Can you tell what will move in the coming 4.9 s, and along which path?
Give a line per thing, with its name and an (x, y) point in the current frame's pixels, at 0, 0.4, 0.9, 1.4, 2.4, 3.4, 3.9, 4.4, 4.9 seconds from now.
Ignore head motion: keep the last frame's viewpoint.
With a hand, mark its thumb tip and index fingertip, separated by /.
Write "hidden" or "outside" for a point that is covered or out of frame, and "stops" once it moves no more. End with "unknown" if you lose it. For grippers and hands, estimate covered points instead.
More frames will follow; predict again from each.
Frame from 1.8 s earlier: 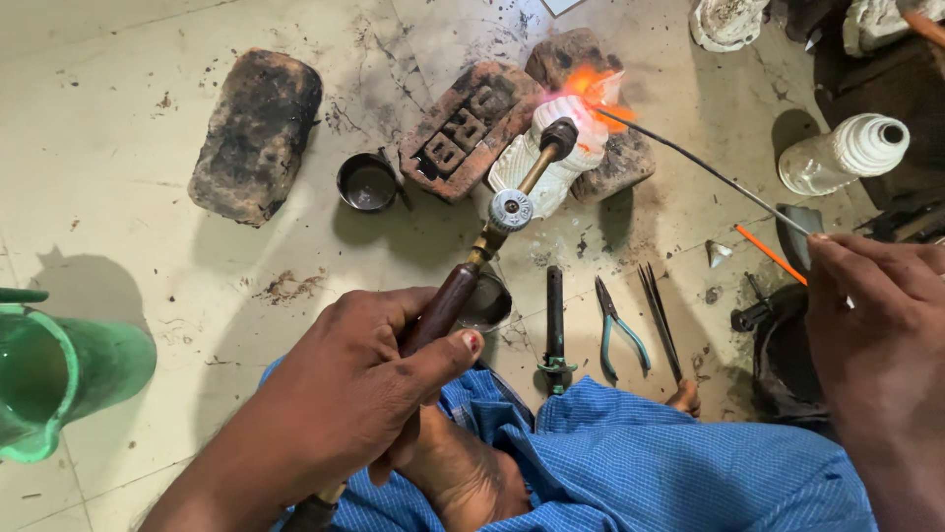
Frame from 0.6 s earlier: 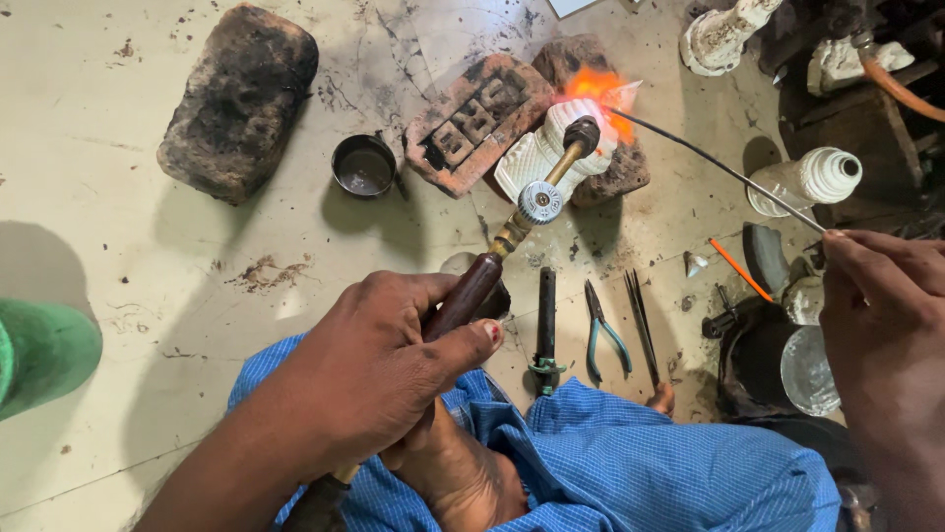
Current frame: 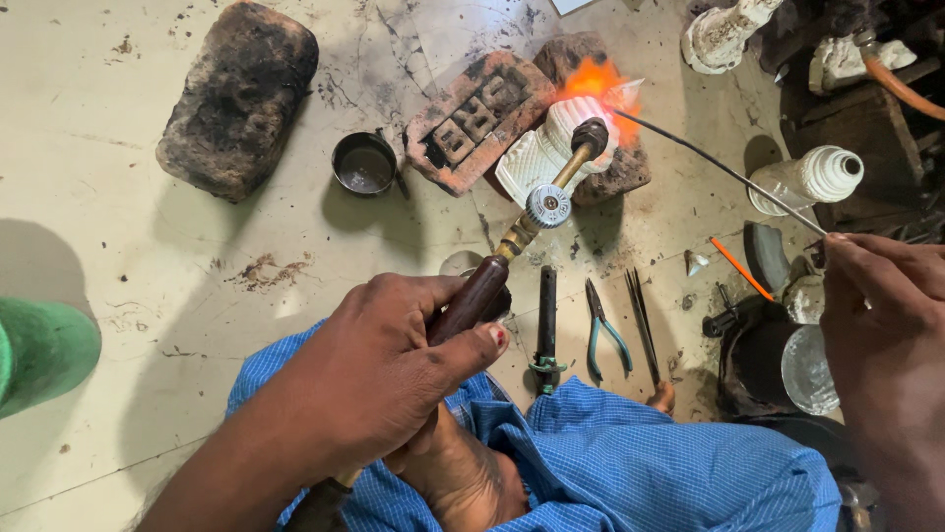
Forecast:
brass gas torch with wooden handle: (517, 239) (512, 244) (466, 217) (502, 240) (454, 301) (438, 282) (431, 281) (459, 282) (444, 283)
long thin metal rod: (728, 168) (724, 177) (712, 173) (705, 174) (658, 195) (641, 191) (631, 191) (630, 190) (624, 195)
left hand: (505, 334)/(471, 339) (496, 341)/(467, 357) (468, 320)/(459, 332) (494, 338)/(471, 362) (455, 432)/(415, 364) (451, 402)/(405, 348) (438, 405)/(398, 360) (477, 399)/(434, 344) (454, 406)/(411, 368)
right hand: (837, 265)/(840, 255) (825, 282)/(831, 269) (817, 271)/(814, 263) (801, 275)/(807, 268) (715, 262)/(722, 251) (691, 255)/(694, 239) (686, 261)/(685, 241) (686, 262)/(685, 240) (679, 268)/(679, 241)

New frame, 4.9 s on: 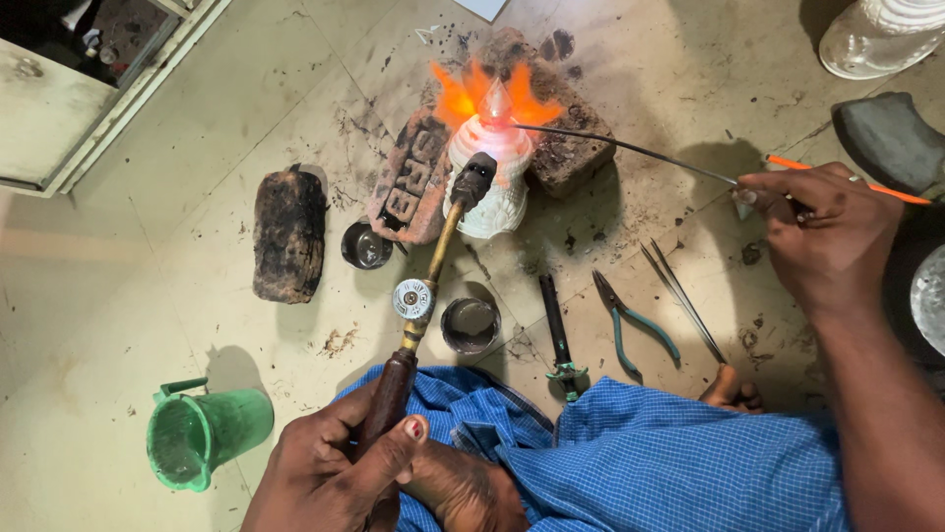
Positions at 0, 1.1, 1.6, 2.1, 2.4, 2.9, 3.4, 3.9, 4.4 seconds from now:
brass gas torch with wooden handle: (412, 331) (437, 348) (427, 355) (440, 354) (444, 350) (442, 341) (450, 339) (385, 357) (410, 332)
long thin metal rod: (650, 152) (646, 150) (654, 149) (656, 154) (655, 152) (658, 151) (662, 155) (708, 146) (749, 214)
left hand: (411, 428)/(410, 398) (441, 446)/(430, 393) (426, 456)/(417, 403) (437, 454)/(432, 409) (445, 449)/(436, 404) (445, 442)/(432, 391) (450, 440)/(436, 386) (390, 460)/(376, 408) (407, 433)/(407, 385)
right hand: (784, 204)/(755, 173) (777, 202)/(757, 173) (778, 198)/(765, 174) (779, 202)/(764, 172) (778, 203)/(763, 172) (774, 201)/(766, 178) (777, 202)/(768, 177) (817, 216)/(821, 199) (863, 308)/(862, 303)

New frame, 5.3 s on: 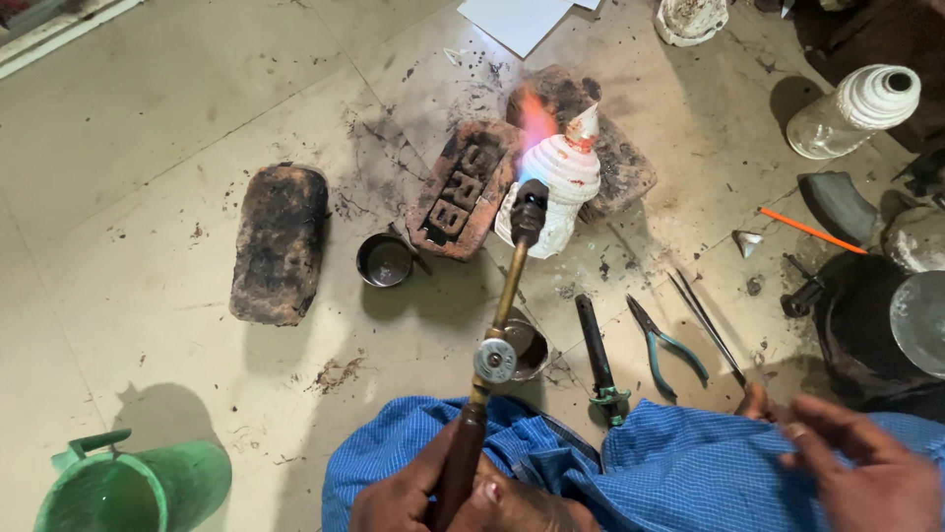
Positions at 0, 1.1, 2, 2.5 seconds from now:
brass gas torch with wooden handle: (481, 387) (500, 370) (498, 363) (505, 364)
left hand: (483, 489)/(463, 416) (511, 465)/(484, 398) (507, 462)/(485, 401) (515, 462)/(490, 399)
right hand: (794, 426)/(796, 405) (789, 293)/(785, 281) (786, 293)/(783, 285) (787, 301)/(783, 292)

